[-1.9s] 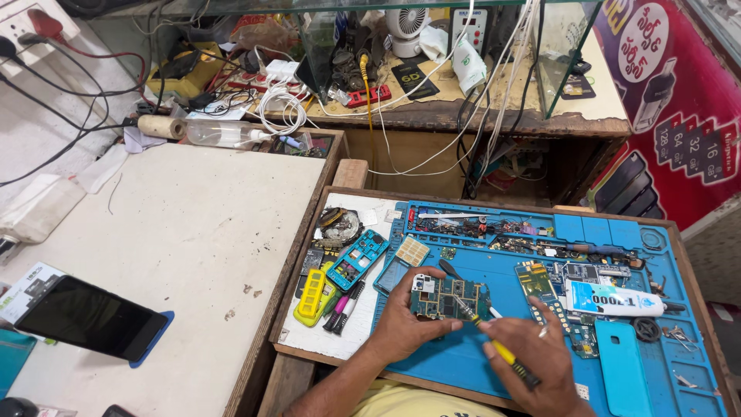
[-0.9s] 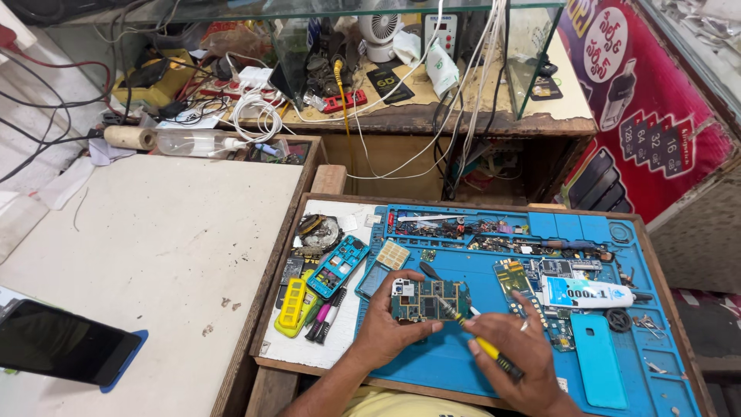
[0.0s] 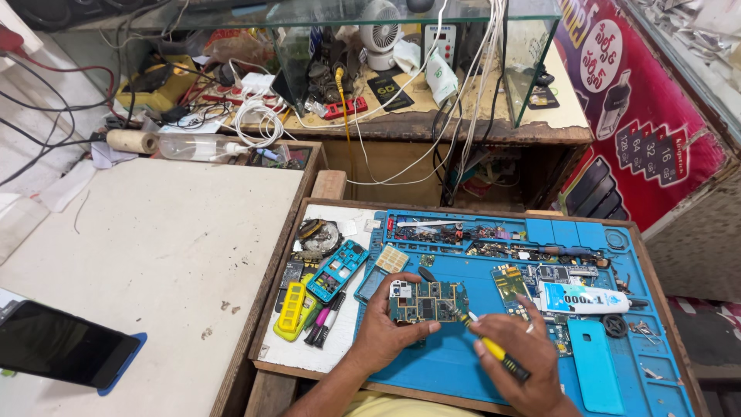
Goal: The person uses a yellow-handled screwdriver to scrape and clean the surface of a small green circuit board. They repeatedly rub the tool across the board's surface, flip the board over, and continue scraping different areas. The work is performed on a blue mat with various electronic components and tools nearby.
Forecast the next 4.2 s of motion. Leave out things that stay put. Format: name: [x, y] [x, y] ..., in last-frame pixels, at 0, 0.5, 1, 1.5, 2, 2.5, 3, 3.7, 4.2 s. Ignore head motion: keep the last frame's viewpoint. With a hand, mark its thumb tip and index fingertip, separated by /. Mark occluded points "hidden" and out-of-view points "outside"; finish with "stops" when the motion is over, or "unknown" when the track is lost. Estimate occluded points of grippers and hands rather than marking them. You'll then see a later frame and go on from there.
yellow-handled screwdriver: [487, 343] [476, 349] [475, 345] [471, 347] [465, 358] [470, 353] [489, 333] [481, 343] [488, 336]
right hand: [479, 347]/[473, 329] [468, 352]/[464, 334] [470, 350]/[462, 332] [465, 352]/[460, 332] [460, 361]/[452, 343] [465, 357]/[457, 340] [482, 337]/[473, 321] [474, 346]/[468, 329] [480, 340]/[477, 320]

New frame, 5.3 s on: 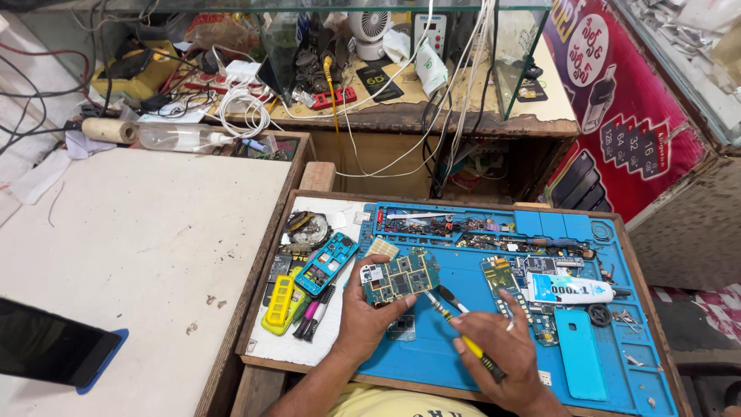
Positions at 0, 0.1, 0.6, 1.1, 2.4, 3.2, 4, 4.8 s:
left hand: [413, 300]/[389, 262] [414, 302]/[391, 263] [414, 299]/[389, 260] [414, 304]/[391, 266] [417, 307]/[397, 269] [414, 302]/[389, 264] [416, 305]/[393, 267] [419, 312]/[400, 273]
right hand: [458, 343]/[453, 326] [461, 339]/[457, 318] [457, 343]/[452, 324] [455, 342]/[451, 318] [466, 336]/[459, 316] [459, 341]/[453, 319] [466, 332]/[463, 313] [464, 336]/[462, 315]

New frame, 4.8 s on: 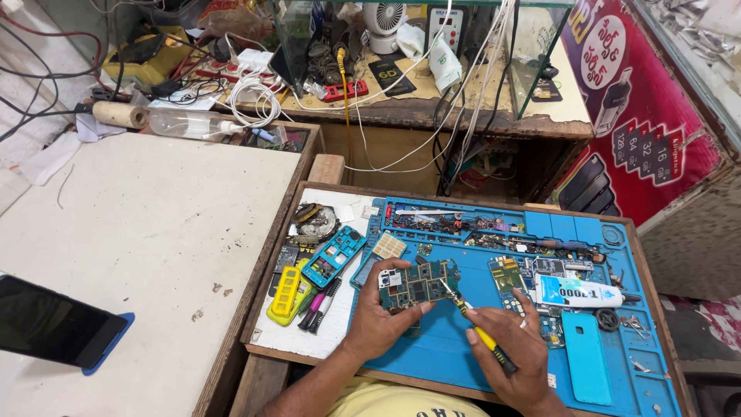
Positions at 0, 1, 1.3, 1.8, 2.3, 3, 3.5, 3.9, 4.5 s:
yellow-handled screwdriver: [479, 331] [470, 344] [481, 338] [474, 331] [478, 331] [474, 331] [481, 328] [480, 327] [474, 334]
right hand: [472, 334]/[471, 313] [462, 345]/[457, 329] [474, 337]/[470, 324] [466, 338]/[463, 317] [471, 336]/[466, 316] [467, 335]/[463, 315] [473, 333]/[470, 312] [471, 333]/[472, 310] [469, 338]/[463, 319]

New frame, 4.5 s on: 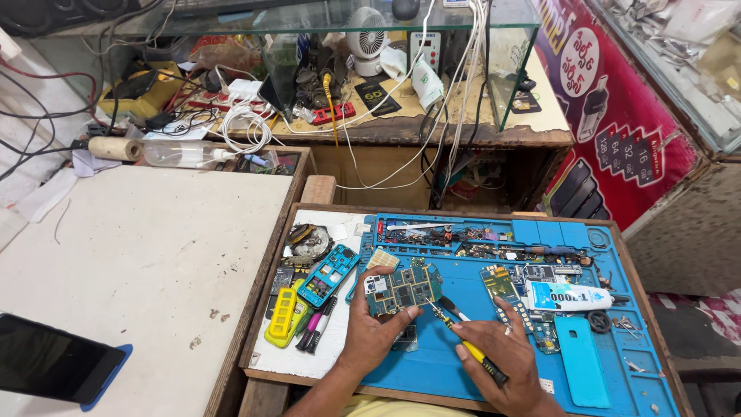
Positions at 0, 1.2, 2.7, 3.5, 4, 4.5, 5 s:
small green circuit board: [402, 288] [396, 290] [419, 307] [416, 306] [416, 304] [412, 302] [407, 299]
left hand: [414, 310]/[393, 273] [406, 305]/[380, 260] [417, 315]/[411, 289] [412, 312]/[406, 285] [414, 313]/[408, 285] [409, 310]/[403, 282] [404, 307]/[395, 279]

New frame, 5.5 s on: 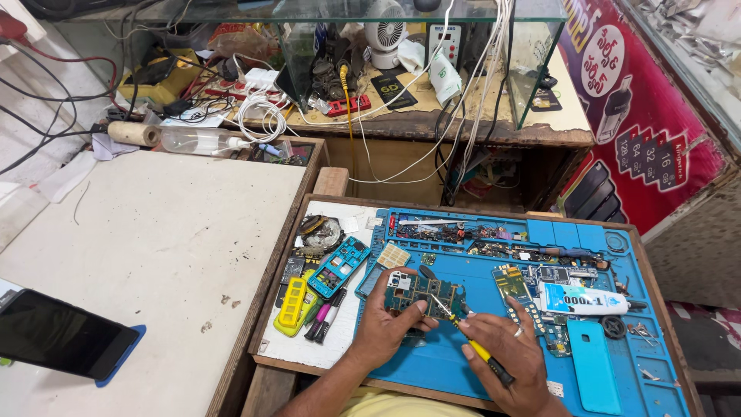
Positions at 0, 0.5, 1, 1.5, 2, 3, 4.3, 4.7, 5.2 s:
small green circuit board: [425, 297] [426, 295] [428, 299] [428, 298] [427, 294] [443, 309] [440, 316] [431, 306] [430, 306]
yellow-handled screwdriver: [474, 344] [478, 340] [478, 337] [476, 340] [499, 335] [491, 333] [482, 345] [473, 349] [487, 339]
left hand: [422, 303]/[416, 276] [423, 302]/[417, 274] [425, 306]/[421, 278] [427, 304]/[421, 277] [430, 309]/[419, 272] [438, 321]/[426, 275] [434, 316]/[438, 282] [428, 308]/[431, 277] [425, 307]/[429, 275]
right hand: [467, 347]/[462, 325] [473, 344]/[468, 324] [471, 343]/[469, 319] [469, 344]/[465, 323] [489, 338]/[481, 319] [474, 340]/[474, 328] [473, 348]/[469, 323] [468, 348]/[460, 326] [478, 339]/[474, 316]

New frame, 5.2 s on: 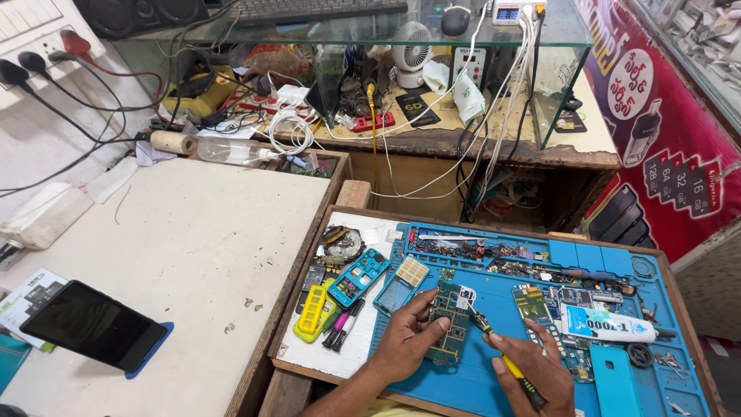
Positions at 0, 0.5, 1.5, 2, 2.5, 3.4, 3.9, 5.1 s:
left hand: [444, 322]/[449, 291] [443, 319]/[443, 286] [442, 321]/[438, 289] [444, 321]/[437, 276] [448, 327]/[444, 282] [438, 318]/[432, 275] [446, 323]/[440, 278] [438, 312]/[426, 272]
right hand: [497, 359]/[494, 335] [499, 359]/[495, 336] [501, 357]/[497, 338] [500, 358]/[496, 339] [508, 357]/[509, 338] [499, 363]/[497, 342] stops

